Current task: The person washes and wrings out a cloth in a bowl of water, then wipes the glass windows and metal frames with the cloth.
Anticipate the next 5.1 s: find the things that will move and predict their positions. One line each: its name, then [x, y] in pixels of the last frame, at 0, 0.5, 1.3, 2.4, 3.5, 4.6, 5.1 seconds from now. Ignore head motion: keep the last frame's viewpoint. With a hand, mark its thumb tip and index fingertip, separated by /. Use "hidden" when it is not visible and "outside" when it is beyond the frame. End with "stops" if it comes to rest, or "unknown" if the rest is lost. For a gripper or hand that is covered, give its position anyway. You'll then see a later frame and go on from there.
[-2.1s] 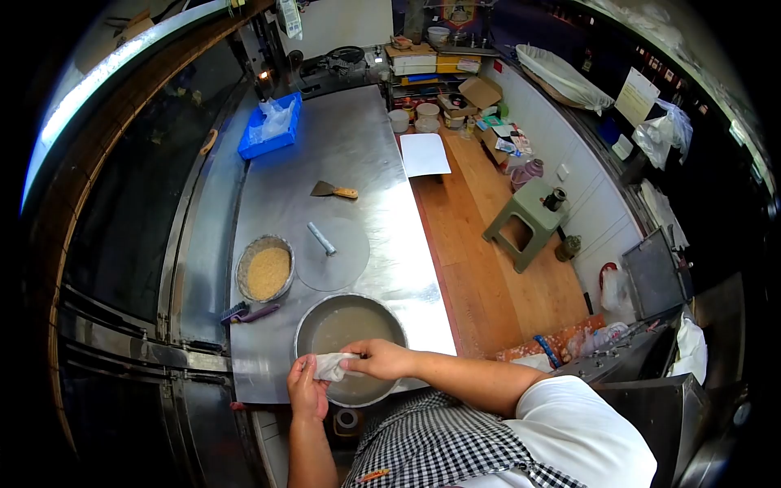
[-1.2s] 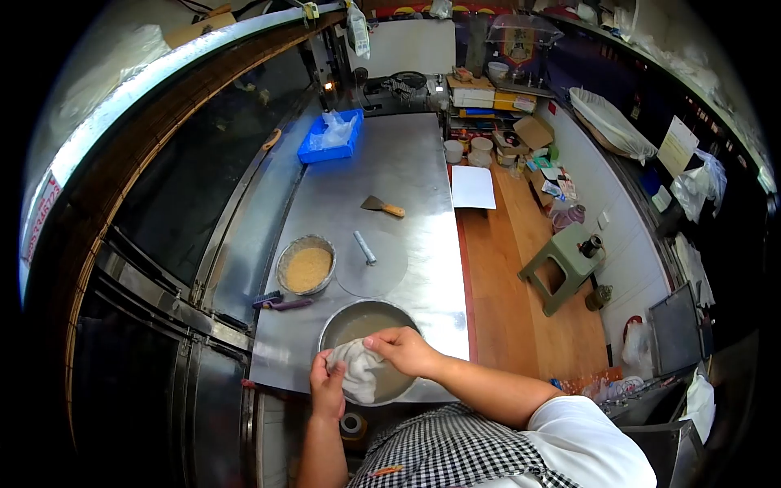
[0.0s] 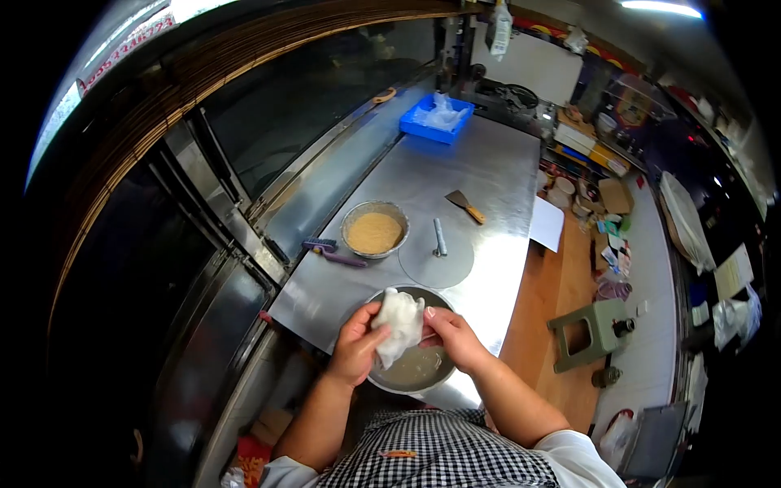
white cloth: [399, 325] [451, 314] [457, 317] [296, 338] [258, 129] [287, 126] [317, 134]
left hand: [387, 325]/[393, 306] [417, 320]/[404, 312] [416, 307]/[408, 284] [276, 363]/[282, 351] [256, 385]/[244, 373] [263, 368]/[258, 365] [260, 362]/[256, 362]
right hand: [425, 313]/[416, 320] [476, 286]/[470, 286] [455, 298]/[435, 294] [308, 321]/[277, 333] [231, 152]/[230, 132] [264, 142]/[278, 125] [298, 140]/[309, 127]

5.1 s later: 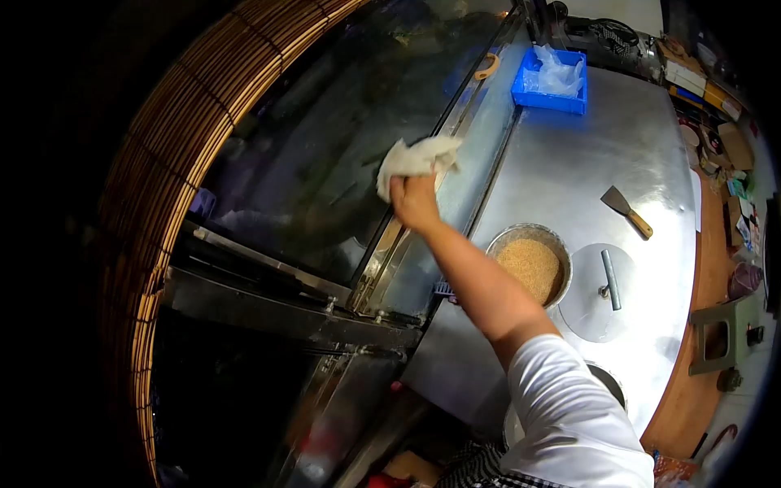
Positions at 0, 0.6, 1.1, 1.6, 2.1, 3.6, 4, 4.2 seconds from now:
white cloth: [417, 160] [423, 158] [424, 162] [387, 257] [401, 271] outside outside outside
left hand: [395, 455]/[389, 448] [391, 452]/[387, 447] [385, 472]/[383, 467] [389, 485]/[387, 480] outside/[399, 487] outside outside/[662, 466] [638, 483]/[668, 455]
right hand: [390, 177]/[401, 151] [408, 155]/[414, 145] [406, 166]/[409, 166] [359, 283]/[358, 271] [379, 279]/[384, 281] outside outside [671, 487]/outside

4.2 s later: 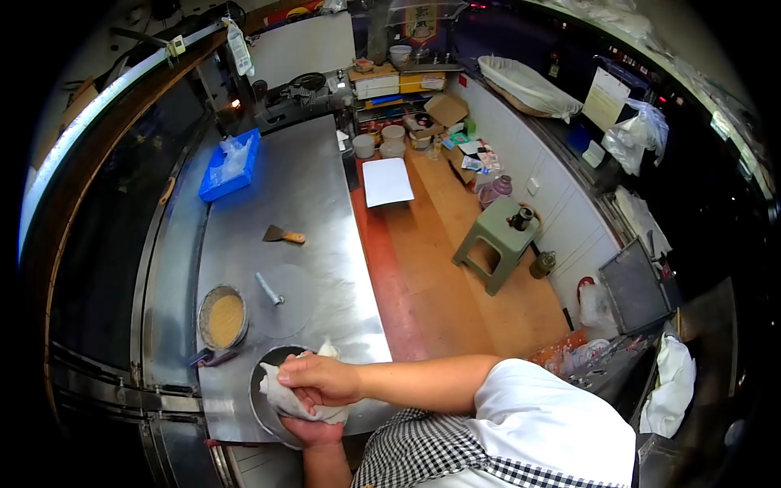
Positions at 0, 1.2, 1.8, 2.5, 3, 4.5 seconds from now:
white cloth: [290, 394] [331, 213] [311, 193] [253, 176] [178, 183] [107, 198]
left hand: [276, 386]/[291, 357] [274, 220]/[290, 198] [294, 210]/[292, 212] [266, 255]/[260, 259] [257, 243]/[246, 247] [254, 237]/[243, 244]
right hand: [283, 371]/[289, 389] [320, 202]/[303, 219] [307, 179]/[300, 194] [249, 164]/[242, 176] [176, 172]/[173, 184] [114, 205]/[108, 205]

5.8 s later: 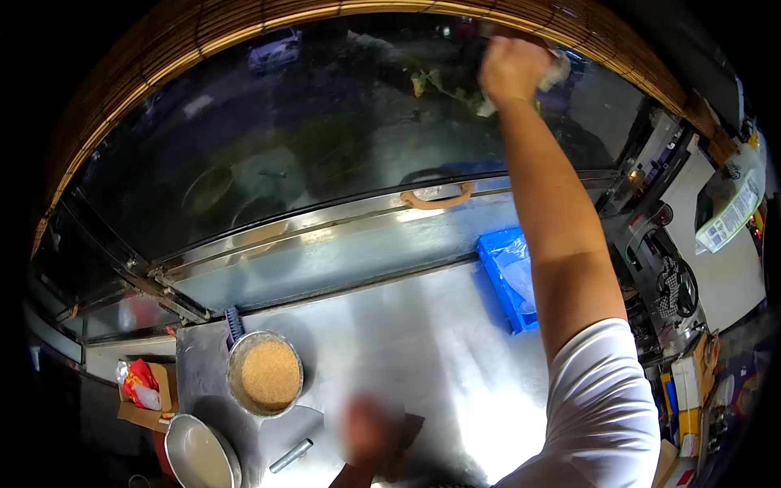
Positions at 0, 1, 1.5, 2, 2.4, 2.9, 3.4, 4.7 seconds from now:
white cloth: [547, 68] [517, 157] [528, 182] [552, 180] [487, 192] [441, 193] [257, 242] [303, 246]
right hand: [491, 38]/[504, 47] [503, 159]/[512, 158] [523, 170]/[523, 172] [548, 161]/[551, 168] [479, 194]/[483, 192] [428, 197]/[426, 187] [250, 252]/[246, 239] [308, 265]/[282, 251]

